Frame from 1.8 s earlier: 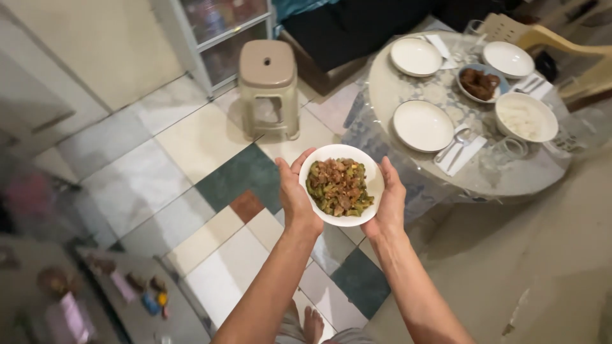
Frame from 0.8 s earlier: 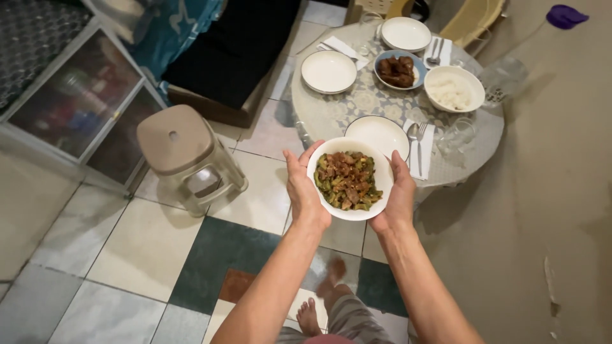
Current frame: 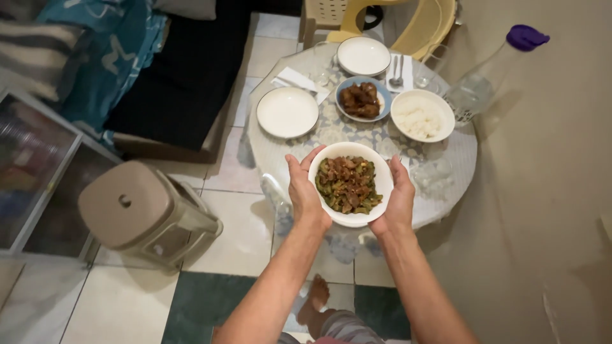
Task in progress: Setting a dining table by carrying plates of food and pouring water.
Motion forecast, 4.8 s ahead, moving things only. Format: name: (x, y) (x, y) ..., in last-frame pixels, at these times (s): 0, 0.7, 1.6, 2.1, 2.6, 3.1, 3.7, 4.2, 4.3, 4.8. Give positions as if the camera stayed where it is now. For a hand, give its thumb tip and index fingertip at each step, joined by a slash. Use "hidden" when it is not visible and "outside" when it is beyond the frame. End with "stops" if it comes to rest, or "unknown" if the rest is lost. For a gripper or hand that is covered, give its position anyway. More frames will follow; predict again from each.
small white bowl of stir-fried vegetables: (350, 184) (362, 120) (355, 107) (348, 120) (349, 126) stops
left hand: (286, 158)/(323, 147) (315, 92)/(343, 90) (321, 79)/(343, 83) (320, 91)/(339, 97) (323, 100)/(340, 107) (325, 101)/(341, 108) (326, 102)/(339, 112) (321, 126)/(332, 145) (327, 128)/(333, 145) (333, 146)/(335, 148)
right hand: (397, 159)/(377, 158) (400, 101)/(380, 98) (386, 93)/(371, 92) (378, 113)/(367, 114) (377, 117)/(366, 117) (377, 116)/(365, 114) (376, 122)/(369, 126) (371, 138)/(364, 144) stops

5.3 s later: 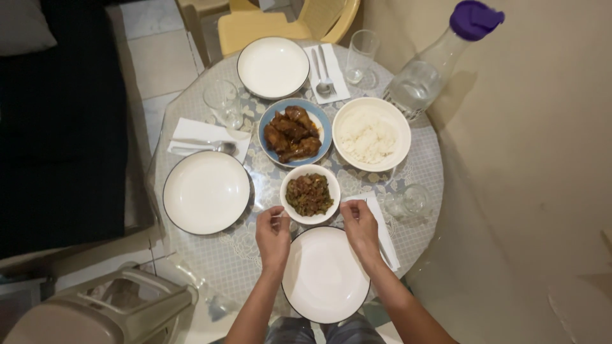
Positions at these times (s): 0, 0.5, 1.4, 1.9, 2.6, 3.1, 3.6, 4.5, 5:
clear water carafe with purple lid: (431, 70) (431, 70) (431, 70) (431, 70) (421, 62) (418, 68) (422, 69) (426, 65) (422, 70)
left hand: (286, 215)/(282, 210) (303, 182)/(302, 174) (421, 67)/(404, 45) (451, 12)/outside (488, 2)/outside (489, 3)/outside outside outside outside
right hand: (343, 204)/(344, 207) (337, 182)/(341, 177) (418, 83)/(435, 72) (421, 41)/(451, 24) (427, 36)/(435, 23) (427, 40)/(434, 27) (451, 35)/(439, 26) (431, 29)/(450, 12) (431, 23)/(451, 1)

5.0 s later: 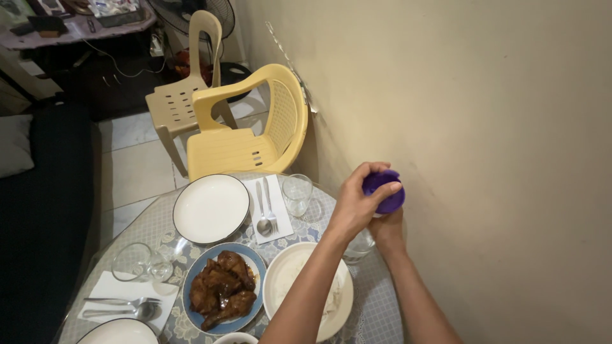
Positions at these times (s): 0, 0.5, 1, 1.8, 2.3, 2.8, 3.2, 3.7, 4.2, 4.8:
clear water carafe with purple lid: (366, 232) (367, 234) (369, 228) (357, 227) (364, 251) (368, 260) stops
left hand: (398, 185)/(388, 174) (393, 202)/(366, 168) (383, 209)/(354, 189) (338, 183)/(340, 180) (309, 186)/(333, 195) (297, 187)/(318, 197) (292, 185)/(309, 197) (294, 183)/(313, 202) (290, 184)/(313, 198) (290, 182)/(316, 198)
right hand: (357, 204)/(375, 181) (368, 210)/(371, 187) (366, 206)/(376, 195) (331, 202)/(341, 183) (321, 218)/(337, 197) (322, 220)/(332, 209) (312, 227)/(327, 210) stops

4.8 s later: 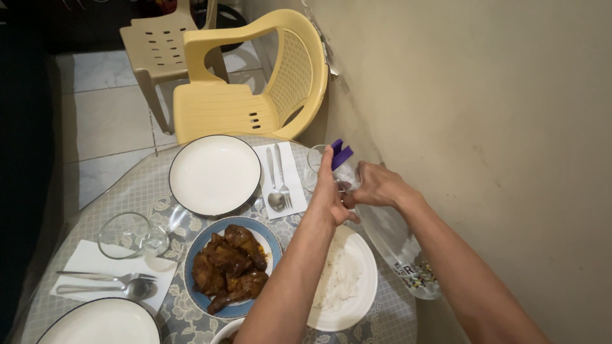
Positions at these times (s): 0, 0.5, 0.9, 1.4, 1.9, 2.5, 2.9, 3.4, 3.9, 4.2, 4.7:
clear water carafe with purple lid: (386, 234) (389, 229) (389, 227) (388, 228) (386, 227) (386, 227) (386, 227) (385, 227) (387, 223) (392, 226) (400, 247)
left hand: (327, 147)/(344, 167) (327, 145)/(341, 153) (335, 148)/(306, 153) (310, 134)/(332, 146) (306, 134)/(332, 145) (306, 134)/(334, 146) (307, 136)/(333, 148) (314, 135)/(336, 146) (328, 133)/(349, 140) (338, 139)/(359, 139) (352, 155)/(375, 140)
right hand: (349, 205)/(363, 181) (350, 201)/(363, 177) (352, 202)/(363, 174) (353, 202)/(364, 176) (353, 202)/(363, 179) (353, 201)/(364, 177) (352, 202)/(363, 178) (350, 201)/(364, 173) (352, 195)/(371, 165) (355, 196)/(376, 165) (361, 203)/(389, 172)

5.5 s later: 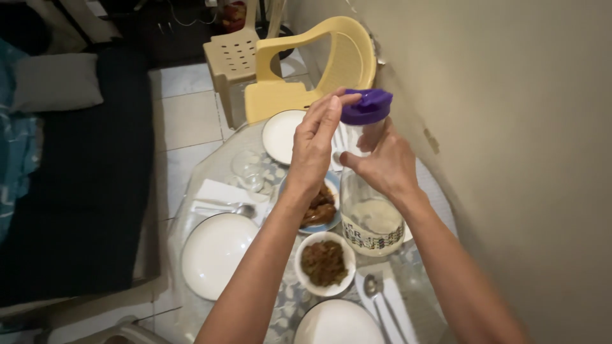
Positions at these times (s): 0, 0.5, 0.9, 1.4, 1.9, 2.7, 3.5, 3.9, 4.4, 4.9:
clear water carafe with purple lid: (370, 193) (333, 232) (327, 251) (294, 248) (237, 229) (213, 223) (227, 216) (231, 219) (234, 221) (241, 220)
left hand: (333, 102)/(356, 99) (307, 132)/(328, 126) (312, 157)/(318, 144) (278, 156)/(284, 145) (215, 138)/(225, 130) (204, 134)/(212, 136) (215, 132)/(222, 134) (219, 137)/(224, 139) stops
right hand: (342, 159)/(368, 134) (303, 197)/(333, 159) (300, 212)/(324, 179) (271, 210)/(298, 174) (225, 190)/(257, 165) (203, 187)/(233, 178) (207, 180)/(233, 172) (211, 183)/(236, 177) (207, 184)/(234, 172) (215, 186)/(241, 185)

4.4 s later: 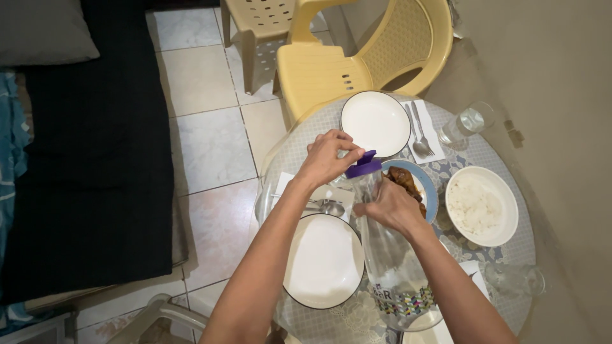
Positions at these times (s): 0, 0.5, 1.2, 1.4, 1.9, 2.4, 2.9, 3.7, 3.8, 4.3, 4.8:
left hand: (363, 155)/(359, 154) (362, 154)/(359, 153) (363, 154)/(359, 154) (363, 154)/(361, 153) (365, 154)/(361, 153) (364, 154)/(361, 153) (364, 154)/(361, 152) (366, 156)/(361, 153) (366, 155)/(361, 153) (366, 156)/(362, 154) (376, 155)/(373, 151)
right hand: (357, 214)/(372, 195) (363, 215)/(380, 210) (363, 215)/(381, 210) (365, 215)/(375, 210) (366, 216)/(375, 206) (367, 216)/(377, 205) (367, 218)/(375, 206) (368, 219)/(375, 206) (367, 218)/(375, 209) (369, 218)/(380, 207) (365, 211)/(388, 195)

